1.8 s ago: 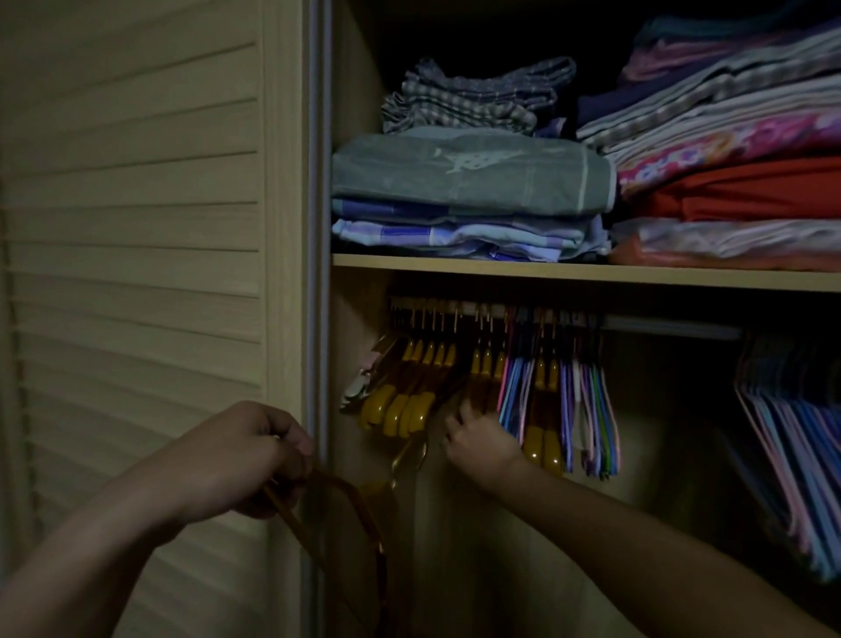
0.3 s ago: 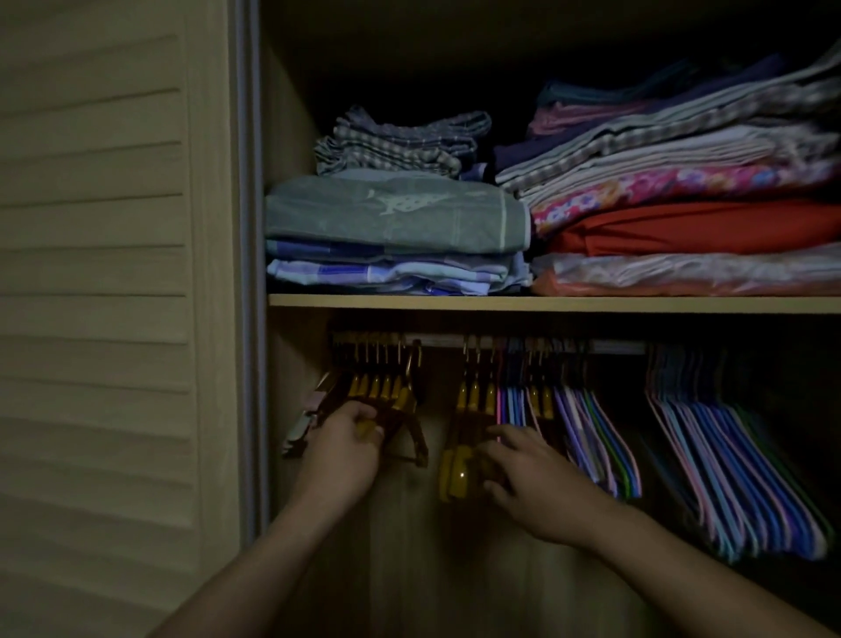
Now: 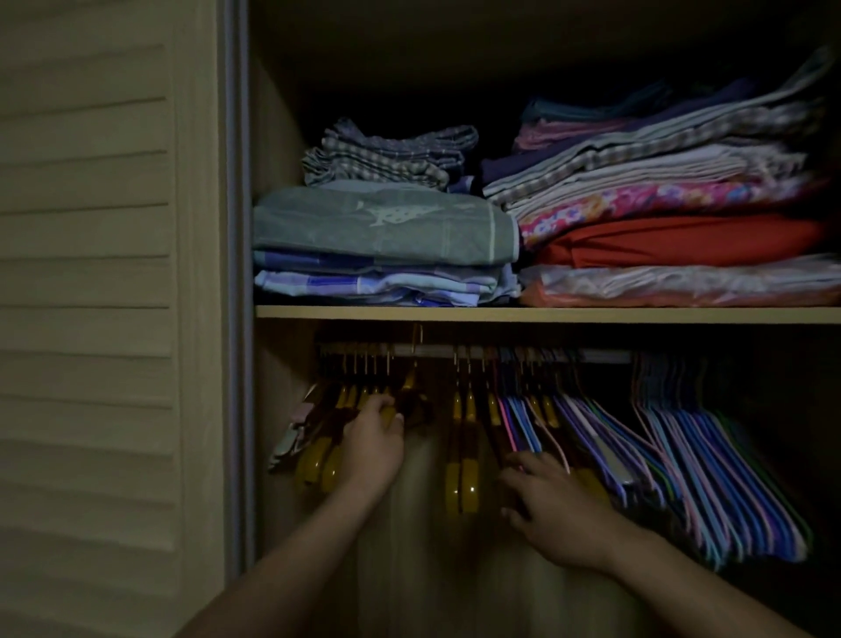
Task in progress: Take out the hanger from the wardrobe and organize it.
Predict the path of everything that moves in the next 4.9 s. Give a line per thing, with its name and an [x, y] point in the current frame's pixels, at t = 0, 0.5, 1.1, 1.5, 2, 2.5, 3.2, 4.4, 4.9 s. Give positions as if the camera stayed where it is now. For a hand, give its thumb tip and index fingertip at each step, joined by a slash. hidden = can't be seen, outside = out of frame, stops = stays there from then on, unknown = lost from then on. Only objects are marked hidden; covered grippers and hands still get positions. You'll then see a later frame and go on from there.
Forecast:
brown wooden hanger: [409, 399] [391, 415] hidden hidden hidden hidden hidden [382, 434] [382, 434]
bunch of mixed wooden and wire hangers: [528, 434] [534, 441] [537, 448] [531, 448] [483, 435] [466, 437] [471, 443] stops
pink wire hanger: hidden hidden hidden hidden hidden [537, 427] [596, 397] outside outside
left hand: [396, 412]/[394, 397] [394, 433]/[386, 416] [443, 373]/[435, 310] [427, 354]/[434, 284] [428, 356]/[425, 299] [427, 353]/[426, 298] [431, 366]/[428, 298] outside unknown
right hand: [498, 506]/[489, 476] [523, 504]/[509, 473] [647, 444]/[647, 424] [598, 464]/[596, 441] [536, 458]/[539, 454] [521, 445]/[522, 441] [604, 381]/[603, 393] outside outside

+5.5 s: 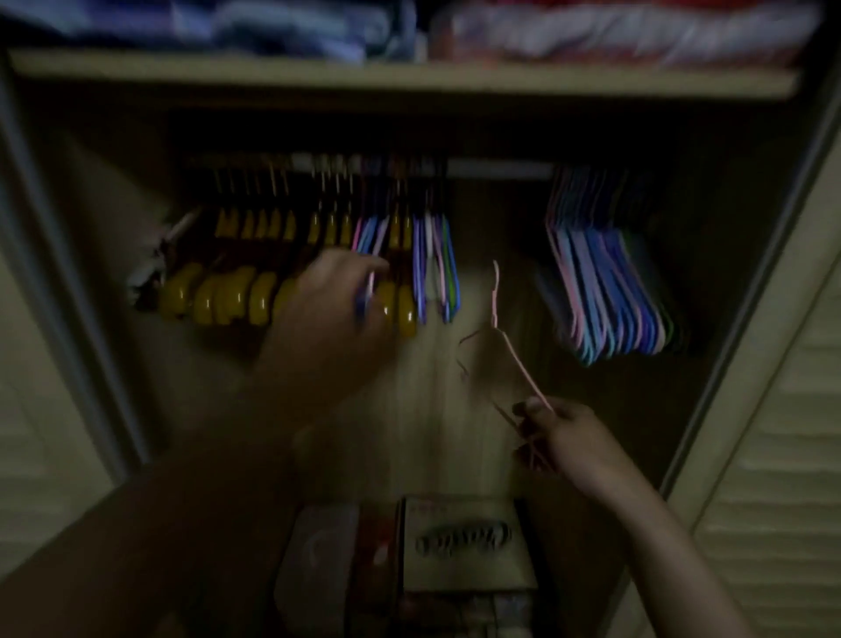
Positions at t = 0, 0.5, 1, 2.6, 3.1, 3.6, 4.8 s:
pink wire hanger: [503, 368] [535, 272] [540, 267] hidden [560, 283] stops
blue wire hanger: [453, 263] [453, 263] [453, 263] [508, 228] [462, 401] [361, 575] [478, 456]
left hand: [387, 308]/[389, 277] [342, 186]/[332, 63] [340, 181]/[327, 59] [353, 184]/[327, 45] unknown
right hand: [529, 408]/[513, 426] [548, 305]/[538, 324] [550, 304]/[546, 255] [525, 199]/[523, 178] [513, 371]/[511, 372] [510, 494]/[491, 494] [494, 490]/[481, 491]

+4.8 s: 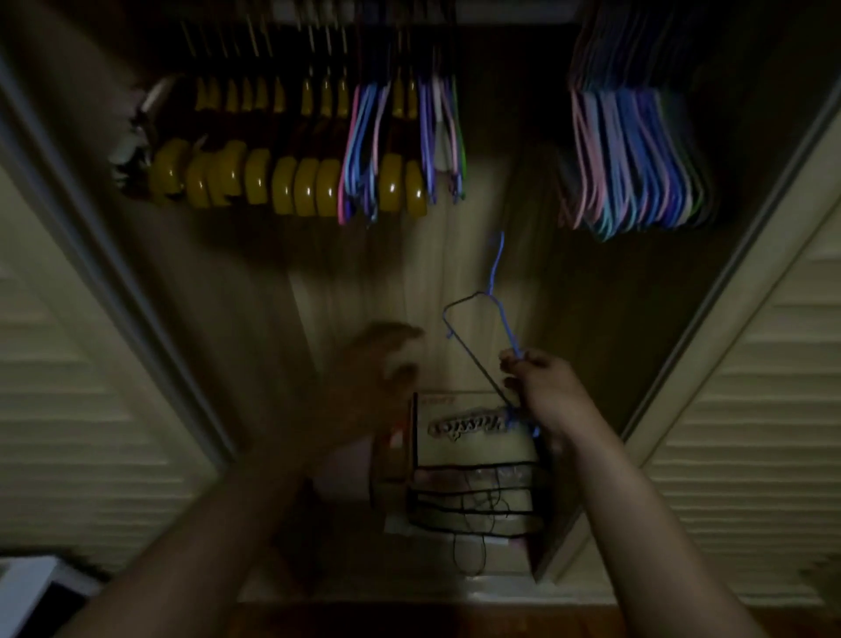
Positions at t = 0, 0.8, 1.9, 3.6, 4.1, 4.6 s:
blue wire hanger: [489, 335] [548, 107] [574, 163] stops
green wire hanger: [461, 138] [461, 138] [458, 138] [446, 428] [389, 444] [369, 433]
left hand: [424, 363]/[433, 330] [319, 6]/outside outside unknown
right hand: [506, 361]/[493, 362] [548, 118]/[550, 134] [459, 140]/[464, 143] [503, 381]/[485, 376] [501, 365]/[480, 359] [492, 442]/[488, 447]

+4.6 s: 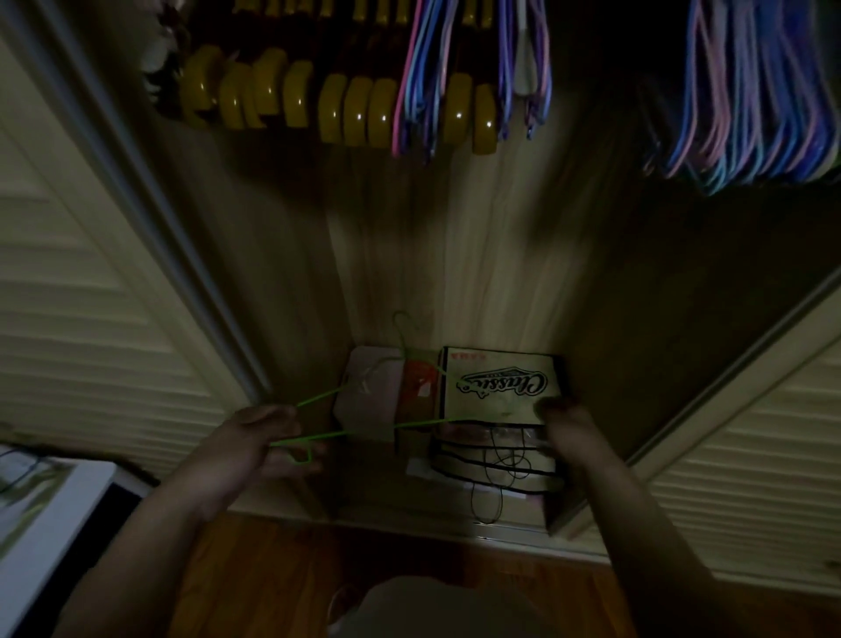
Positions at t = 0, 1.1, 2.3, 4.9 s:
green wire hanger: [407, 388] [663, 54] [683, 24] [683, 110]
lavender wire hanger: [547, 66] [547, 66] [547, 66] [399, 414]
left hand: [297, 420]/[304, 421] outside outside unknown
right hand: [536, 410]/[531, 414] [666, 116]/[641, 147] [694, 39]/outside [543, 345]/[524, 341]

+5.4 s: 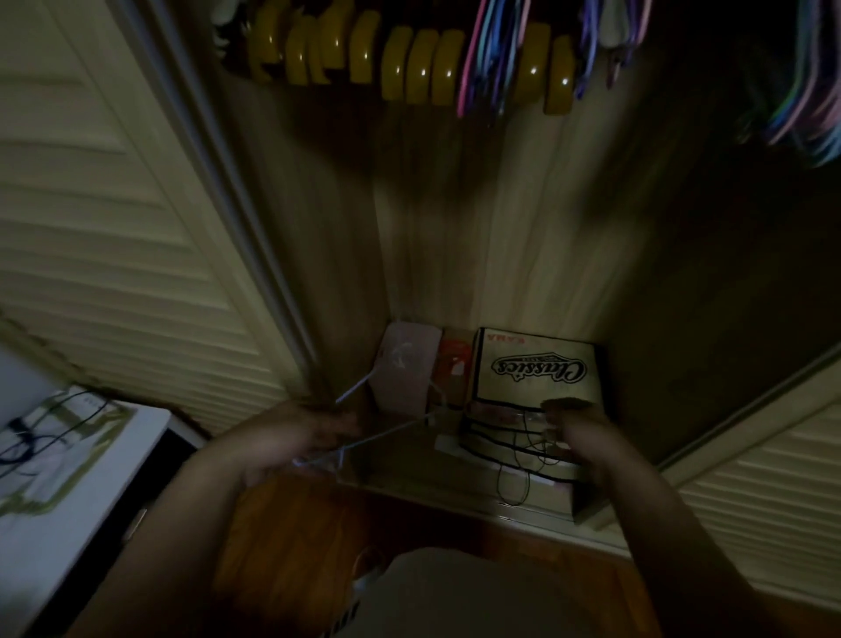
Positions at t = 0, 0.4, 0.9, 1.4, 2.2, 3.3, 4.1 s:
lavender wire hanger: [388, 401] [505, 356] [688, 97] outside outside [782, 27] [782, 27]
right hand: [543, 410]/[539, 411] [512, 385]/[495, 383] [722, 132]/[697, 159] outside/[781, 24] [808, 4]/outside [647, 1]/outside outside

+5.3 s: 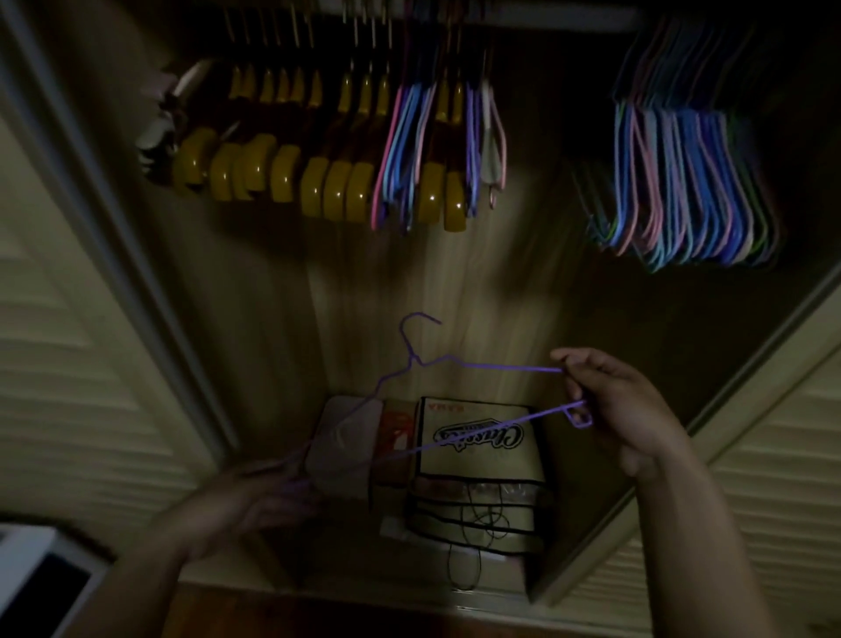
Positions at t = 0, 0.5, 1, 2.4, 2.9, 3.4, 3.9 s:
purple wire hanger: [427, 401] [384, 408] [489, 401] [608, 117] [616, 146] stops
left hand: [298, 478]/[311, 477] [284, 413]/[296, 427] [480, 455]/[471, 439] outside outside outside outside
right hand: [570, 364]/[549, 360] [543, 449]/[535, 443] [458, 421]/[442, 430] [600, 149]/[592, 145] [511, 126]/[510, 134] [496, 130]/[486, 131] [511, 131]/[506, 130]

